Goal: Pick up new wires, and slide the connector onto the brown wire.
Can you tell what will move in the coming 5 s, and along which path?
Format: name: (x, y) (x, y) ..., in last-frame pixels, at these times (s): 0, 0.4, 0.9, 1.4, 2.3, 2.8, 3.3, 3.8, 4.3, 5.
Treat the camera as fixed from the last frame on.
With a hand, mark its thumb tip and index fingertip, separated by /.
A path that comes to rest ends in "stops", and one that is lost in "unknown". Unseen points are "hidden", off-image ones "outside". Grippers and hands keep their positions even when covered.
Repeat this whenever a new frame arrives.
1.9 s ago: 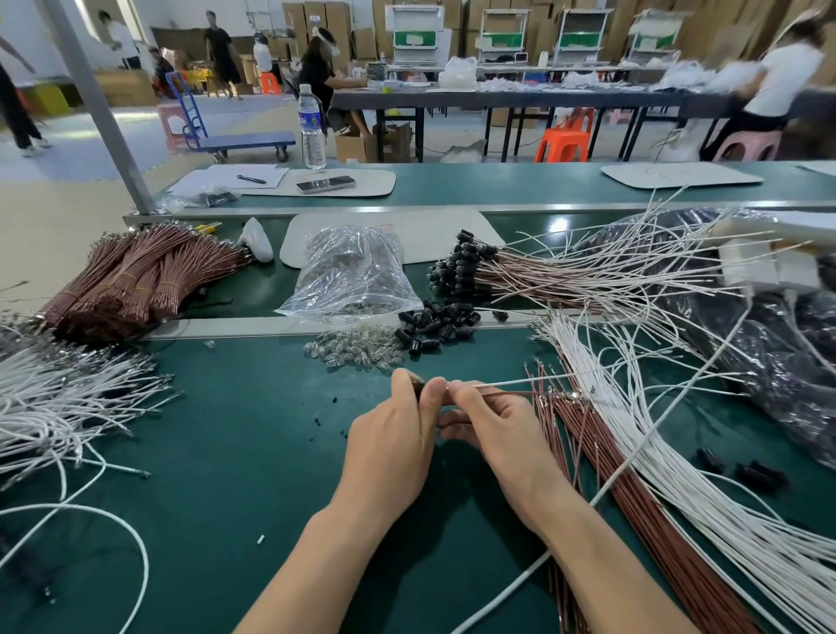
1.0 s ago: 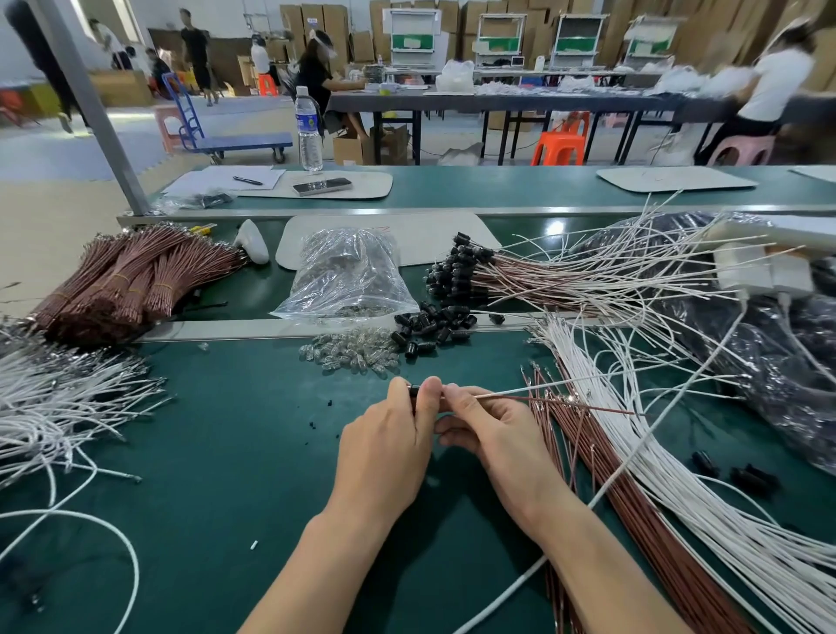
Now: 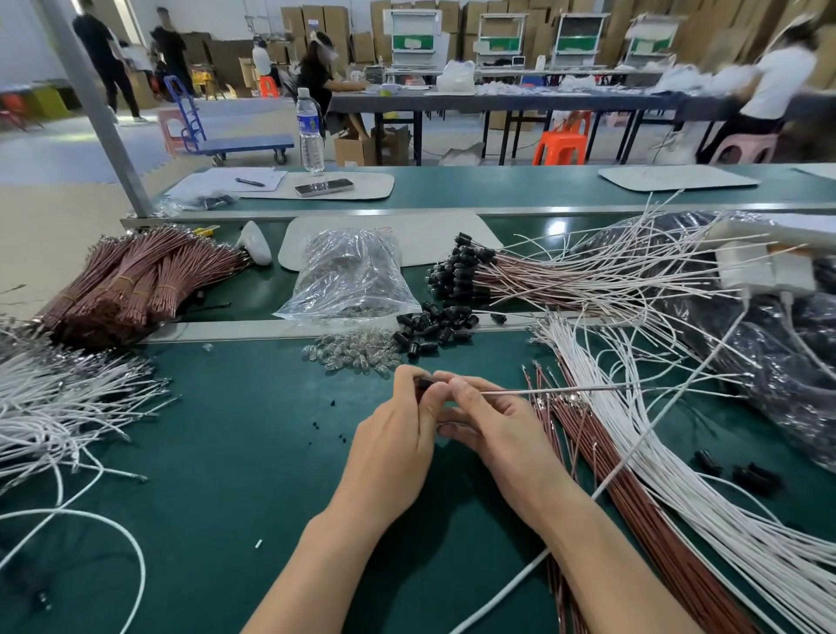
black connector assembly with brown and white wires: (513, 392) (509, 387) (507, 395) (505, 395) (447, 359) (489, 294) (548, 259) hidden hidden hidden
left hand: (443, 387)/(437, 396) (450, 387)/(445, 385) (428, 385)/(416, 421) (429, 376)/(423, 414) (343, 359)/(352, 371) (380, 316)/(389, 311) (456, 231)/(464, 231) (573, 429)/(521, 446) (548, 438)/(547, 464) (278, 367)/(293, 363)
right hand: (450, 378)/(426, 376) (450, 376)/(434, 385) (438, 391)/(425, 392) (438, 389)/(423, 389) (513, 355)/(490, 349) (612, 266)/(583, 266) (591, 263)/(581, 277) (575, 304)/(576, 279) (561, 352)/(553, 324) (413, 343)/(418, 322)

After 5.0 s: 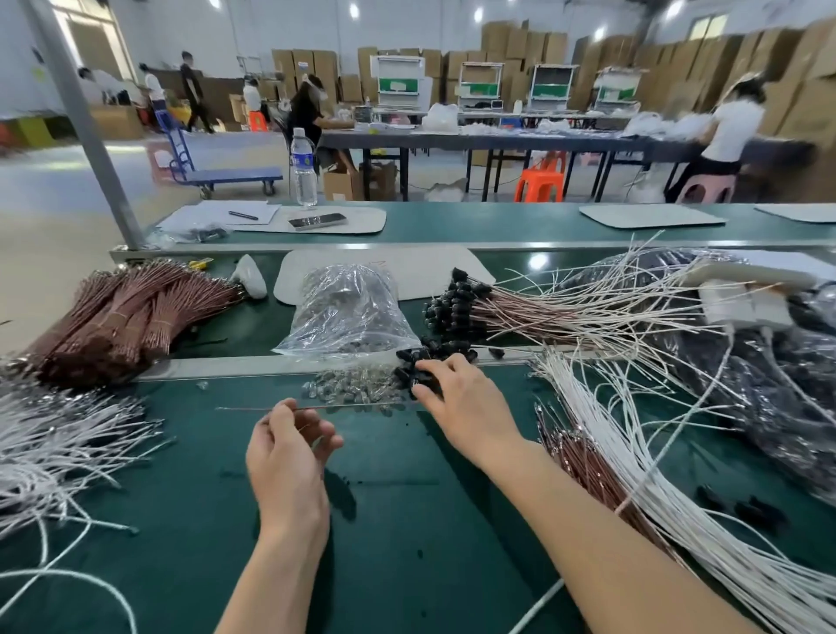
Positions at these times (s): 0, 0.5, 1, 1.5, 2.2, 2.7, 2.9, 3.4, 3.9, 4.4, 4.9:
single brown wire: (324, 407) (331, 393) (375, 397) (372, 397) (380, 404) (400, 393) (435, 401) (453, 396) (481, 392) (486, 390) (530, 377)
small black connector: hidden (461, 366) (486, 391) (480, 396) (473, 398) (466, 393) (460, 398) (471, 392) (467, 394) (472, 391) (506, 380)
left hand: (279, 408)/(296, 404) (292, 400)/(302, 395) (334, 397)/(350, 394) (338, 397)/(356, 394) (348, 403)/(364, 401) (371, 394)/(381, 394) (410, 404)/(419, 406) (385, 396)/(390, 401) (412, 401)/(416, 408) (409, 402)/(418, 419) (416, 401)/(425, 422)
right hand: (416, 380)/(419, 358) (451, 368)/(461, 362) (485, 404)/(486, 378) (471, 407)/(475, 381) (466, 404)/(471, 373) (465, 408)/(463, 384) (458, 411)/(459, 387) (467, 405)/(469, 381) (460, 406)/(464, 381) (469, 403)/(469, 378) (505, 390)/(503, 364)

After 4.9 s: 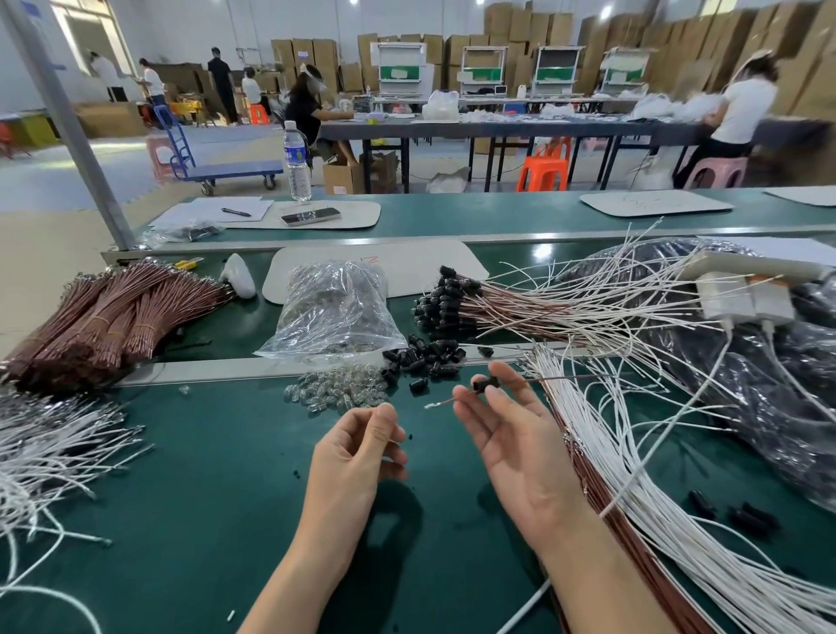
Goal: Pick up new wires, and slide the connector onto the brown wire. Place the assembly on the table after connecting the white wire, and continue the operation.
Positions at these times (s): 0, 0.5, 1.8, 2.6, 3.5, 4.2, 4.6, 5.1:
single brown wire: (509, 380) (681, 390) (553, 374) (489, 403) (519, 384) (542, 385) stops
small black connector: (485, 384) (659, 386) (519, 395) (469, 417) (497, 393) (519, 386) (519, 381) (508, 383)
single white wire: hidden hidden (480, 305) (342, 430) (337, 410) (297, 415) (302, 414) (327, 407)
left hand: (391, 408)/(401, 428) (529, 411)/(532, 429) (392, 269)/(406, 273) (297, 391)/(300, 396) (349, 401)/(365, 405) (319, 402)/(334, 399) stops
right hand: (483, 395)/(483, 367) (659, 390)/(672, 371) (520, 399)/(517, 373) (459, 426)/(445, 413) (497, 400)/(487, 374) (517, 394)/(513, 370) (517, 390)/(516, 361) (507, 396)/(507, 366)

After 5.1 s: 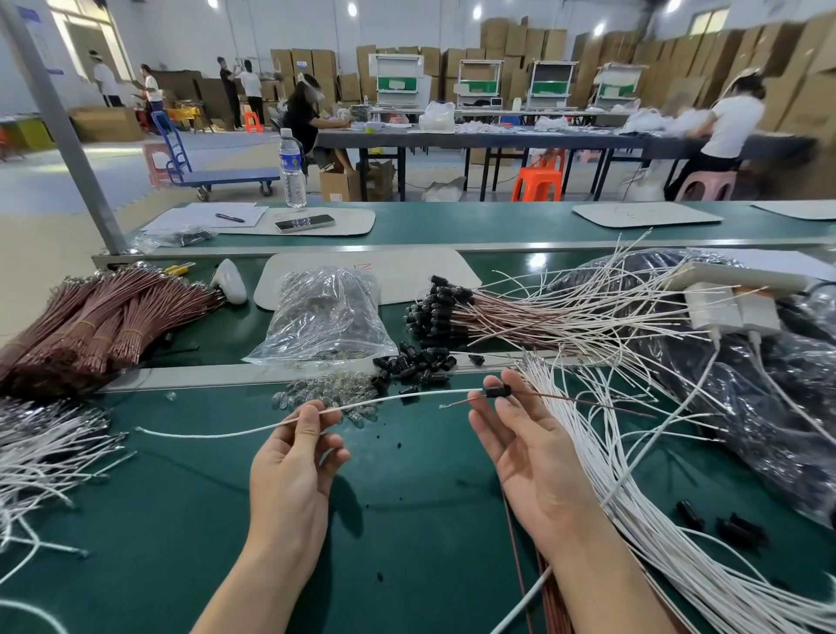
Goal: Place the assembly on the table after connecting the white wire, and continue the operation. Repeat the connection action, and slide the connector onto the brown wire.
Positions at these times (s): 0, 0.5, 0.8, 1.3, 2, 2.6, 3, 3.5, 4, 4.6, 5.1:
single brown wire: (526, 393) (506, 397) (499, 403) (486, 407) (475, 420) (469, 427) (468, 423) (457, 411) (440, 402) (407, 404) (386, 385)
small black connector: (496, 391) (479, 396) (468, 402) (458, 404) (424, 423) (415, 428) (409, 426) (395, 417) (378, 409) (347, 402) (321, 395)
single white wire: (313, 414) (312, 416) (306, 426) (296, 413) (318, 434) (319, 438) (326, 433) (341, 423) (380, 406) (453, 390) (433, 370)
left hand: (310, 407)/(324, 403) (330, 400)/(338, 404) (355, 416)/(361, 410) (354, 412)/(364, 415) (388, 422)/(389, 423) (402, 432)/(404, 432) (396, 427)/(402, 422) (379, 420)/(387, 412) (360, 415)/(369, 409) (328, 404)/(335, 403) (306, 398)/(313, 399)
right hand: (495, 404)/(496, 374) (476, 409)/(473, 378) (466, 416)/(464, 384) (466, 409)/(454, 388) (432, 427)/(419, 408) (429, 426)/(415, 416) (438, 412)/(428, 410) (497, 393)/(485, 395) (558, 376)/(545, 378) (614, 373)/(609, 379) (573, 376)/(528, 376)

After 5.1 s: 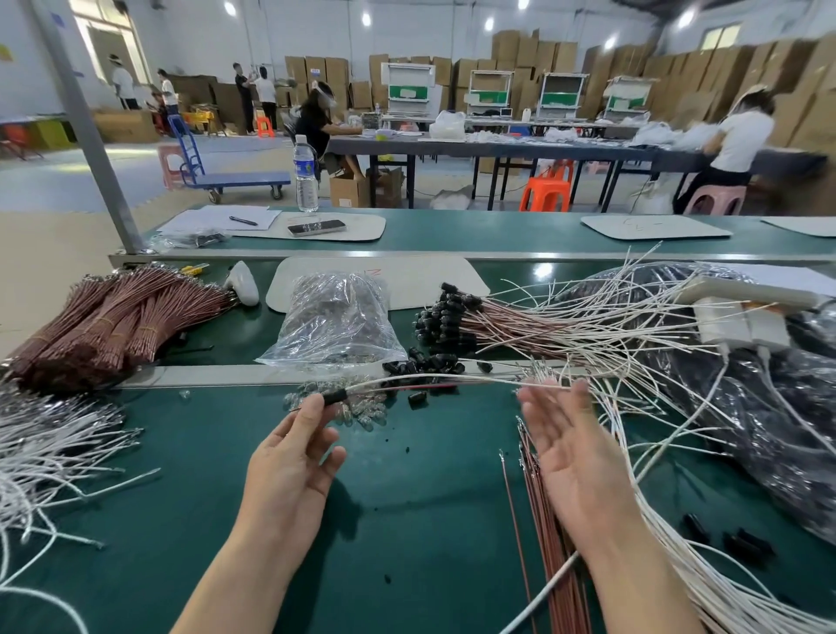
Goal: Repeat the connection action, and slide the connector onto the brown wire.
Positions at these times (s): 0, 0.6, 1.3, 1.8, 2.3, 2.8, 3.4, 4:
single brown wire: (398, 388) (485, 438) (518, 432) (513, 430) (511, 430) (502, 428) (472, 400) (444, 356)
small black connector: (334, 396) (421, 436) (456, 427) (463, 429) (466, 429) (469, 429) (440, 406) (391, 370)
single white wire: (444, 375) (524, 414) (537, 426) (526, 408) (524, 406) (522, 404) (494, 379) (470, 340)
left hand: (320, 398)/(326, 400) (408, 433)/(413, 435) (406, 434)/(416, 444) (401, 428)/(410, 454) (406, 430)/(413, 463) (408, 433)/(415, 468) (387, 422)/(391, 447) (348, 402)/(360, 423)
right hand: (582, 385)/(537, 384) (438, 428)/(428, 404) (443, 430)/(436, 413) (446, 433)/(442, 410) (443, 442)/(446, 404) (441, 446)/(444, 406) (518, 388)/(505, 369) (585, 379)/(538, 375)

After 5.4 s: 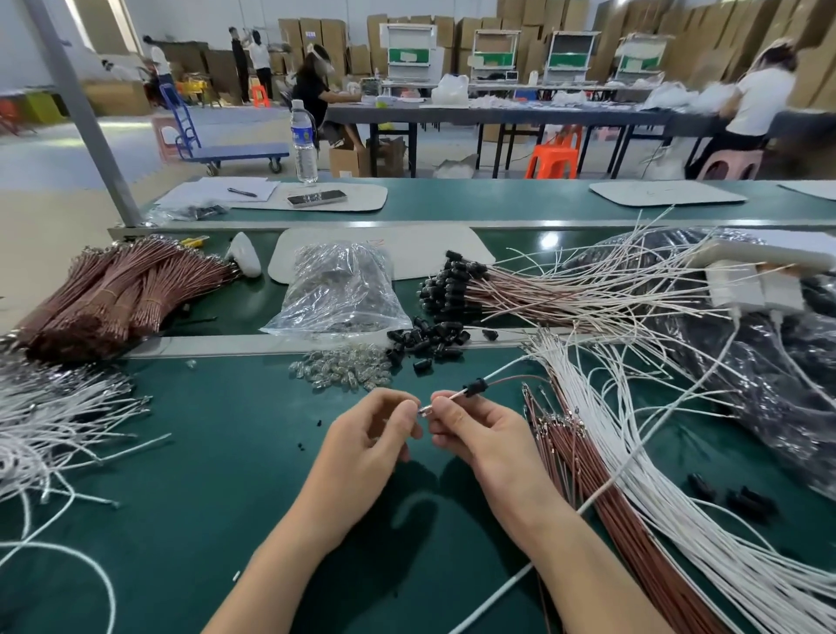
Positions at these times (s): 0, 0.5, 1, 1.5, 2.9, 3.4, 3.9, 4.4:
single brown wire: (509, 379) (506, 371) (509, 371) (511, 371) (530, 374) (524, 378) stops
small black connector: (475, 387) (470, 382) (473, 382) (475, 381) (501, 379) stops
small clear plastic insert: hidden hidden hidden hidden (426, 388) (434, 398) stops
left hand: (412, 405)/(422, 411) (412, 411)/(417, 427) (413, 407)/(420, 427) (417, 412)/(425, 425) (422, 401)/(425, 390) (431, 406)/(432, 398) stops
right hand: (435, 402)/(426, 396) (427, 408)/(429, 391) (428, 408)/(428, 395) (431, 405)/(430, 394) (454, 388)/(444, 392) stops

